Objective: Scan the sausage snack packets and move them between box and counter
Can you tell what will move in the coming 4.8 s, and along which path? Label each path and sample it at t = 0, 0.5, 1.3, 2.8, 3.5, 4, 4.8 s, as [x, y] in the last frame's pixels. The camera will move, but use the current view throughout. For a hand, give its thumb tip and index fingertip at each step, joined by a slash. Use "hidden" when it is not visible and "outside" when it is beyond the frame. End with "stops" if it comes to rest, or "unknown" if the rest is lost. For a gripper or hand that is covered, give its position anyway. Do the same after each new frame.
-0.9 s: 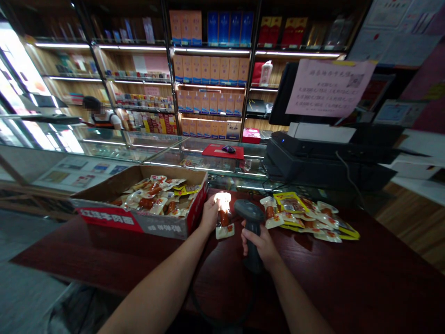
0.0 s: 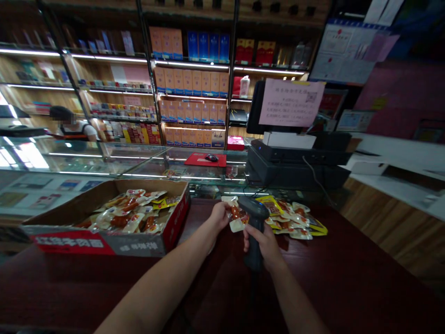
black handheld barcode scanner: [255, 226] [281, 228] [235, 229] [234, 234] [233, 235] [240, 232] [274, 230]
white sausage snack packet: [235, 213] [260, 217] [255, 224] stops
white sausage snack packet: hidden hidden hidden [199, 203] [199, 202] [213, 202] [243, 202]
left hand: [232, 204]/[233, 200] [259, 206]/[256, 203] [185, 196]/[184, 195] [191, 206]/[189, 209] [191, 206]/[188, 208] [208, 203]/[204, 209] [241, 207]/[242, 208]
right hand: [245, 223]/[246, 221] [271, 224]/[271, 229] [225, 226]/[226, 222] [223, 232]/[226, 227] [223, 232]/[227, 229] [231, 227]/[233, 223] [264, 227]/[265, 234]

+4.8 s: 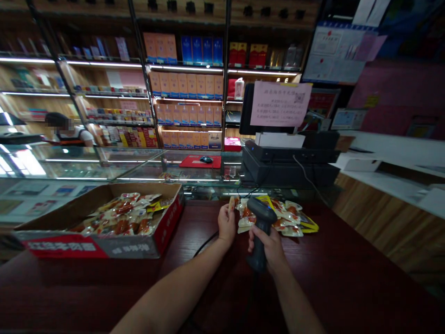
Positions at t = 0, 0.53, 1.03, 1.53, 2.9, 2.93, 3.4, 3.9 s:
black handheld barcode scanner: [261, 228] [255, 231] [229, 231] [221, 230] [221, 239] [221, 239] [220, 241] [224, 238]
white sausage snack packet: [234, 202] [236, 216] [227, 211] stops
yellow-edged snack packet: [158, 205] [158, 205] [158, 205] hidden [195, 208] [195, 207] [194, 208] [198, 207]
left hand: [232, 207]/[233, 208] [230, 226]/[234, 221] [167, 201]/[166, 199] unknown
right hand: [251, 225]/[253, 232] [244, 226]/[246, 231] [218, 229]/[222, 226] [211, 227]/[216, 225] [210, 237]/[215, 234] [210, 237]/[215, 234] [209, 240]/[214, 238] [213, 233]/[216, 230]

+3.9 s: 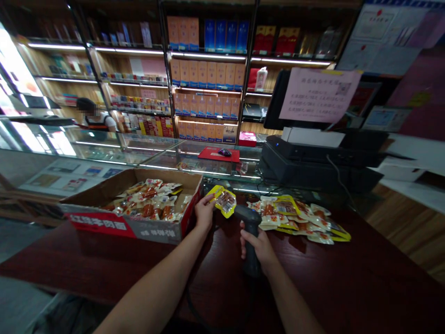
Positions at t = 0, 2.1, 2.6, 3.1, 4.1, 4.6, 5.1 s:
black handheld barcode scanner: [250, 235] [250, 230] [254, 231] [253, 232] [247, 237] [246, 238] [268, 230]
yellow-edged snack packet: [223, 200] [264, 207] stops
white sausage snack packet: hidden hidden hidden [188, 161] [223, 191] [224, 192] [243, 198]
left hand: [217, 200]/[215, 196] [181, 182]/[180, 182] [184, 184]/[181, 185] [177, 163]/[173, 163] [218, 201]/[217, 203] [219, 201]/[218, 202] [238, 202]/[235, 204]
right hand: [240, 229]/[241, 226] [240, 225]/[241, 221] [245, 227]/[246, 223] [244, 229]/[244, 223] [239, 238]/[238, 231] [237, 238]/[238, 233] [258, 226]/[258, 222]

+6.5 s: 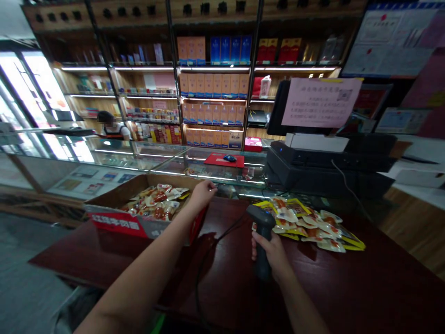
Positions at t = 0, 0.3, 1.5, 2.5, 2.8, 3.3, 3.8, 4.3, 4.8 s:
black handheld barcode scanner: [263, 236] [247, 233] [250, 233] [246, 238] [246, 237] [296, 235] [351, 252] [330, 246] [259, 232]
white sausage snack packet: hidden hidden [225, 207] [230, 221] [229, 221] [247, 217] [264, 212] [281, 208] [281, 208]
left hand: [215, 190]/[215, 190] [177, 200]/[179, 200] [209, 190]/[208, 193] [218, 203]/[216, 206] [217, 204]/[215, 206] unknown
right hand: [252, 230]/[254, 228] [236, 229]/[239, 225] [241, 234]/[240, 228] [236, 236]/[238, 234] [236, 236]/[238, 232] [285, 229]/[284, 228] [335, 240]/[331, 242] [318, 237]/[314, 235] [249, 228]/[250, 225]

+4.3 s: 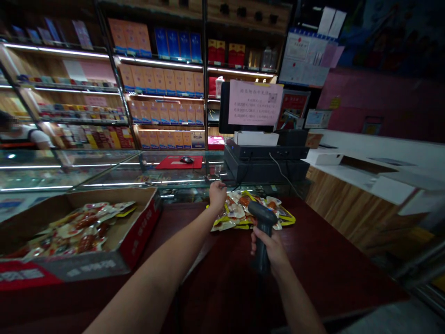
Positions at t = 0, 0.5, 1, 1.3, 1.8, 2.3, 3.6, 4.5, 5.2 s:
black handheld barcode scanner: [263, 231] [203, 236] [194, 236] [196, 235] [200, 233] [197, 237] [241, 233] [244, 230] [200, 231]
white sausage snack packet: hidden hidden hidden [108, 196] [172, 216] [173, 219] [214, 204] [225, 204] hidden
left hand: [225, 189]/[226, 187] [160, 196]/[157, 194] unknown
right hand: [253, 226]/[253, 224] [191, 235]/[197, 230] [181, 235]/[188, 230] [185, 236]/[190, 230] [189, 234]/[195, 227] [185, 238]/[190, 233] [230, 228]/[233, 230] [234, 226]/[237, 223] [190, 229]/[196, 224]

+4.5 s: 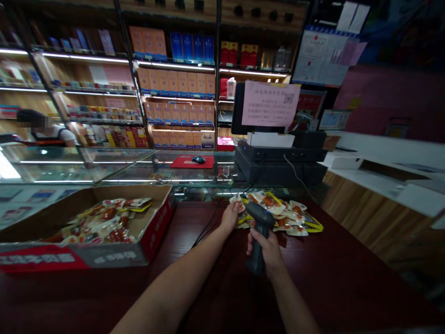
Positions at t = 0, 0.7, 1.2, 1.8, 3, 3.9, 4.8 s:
black handheld barcode scanner: [260, 232] [215, 230] [219, 230] [219, 230] [219, 231] [215, 235] [216, 235]
yellow-edged snack packet: [140, 204] [140, 204] [153, 196] [173, 183] hidden [149, 220] [149, 220]
white sausage snack packet: hidden hidden hidden hidden [165, 199] [191, 221] [192, 223]
left hand: [241, 204]/[241, 204] [149, 191]/[145, 191] unknown
right hand: [250, 227]/[251, 225] [205, 227]/[210, 222] [209, 228]/[214, 223] [209, 228]/[213, 224] [209, 230]/[213, 223] [205, 234]/[208, 228] [205, 233]/[209, 227]

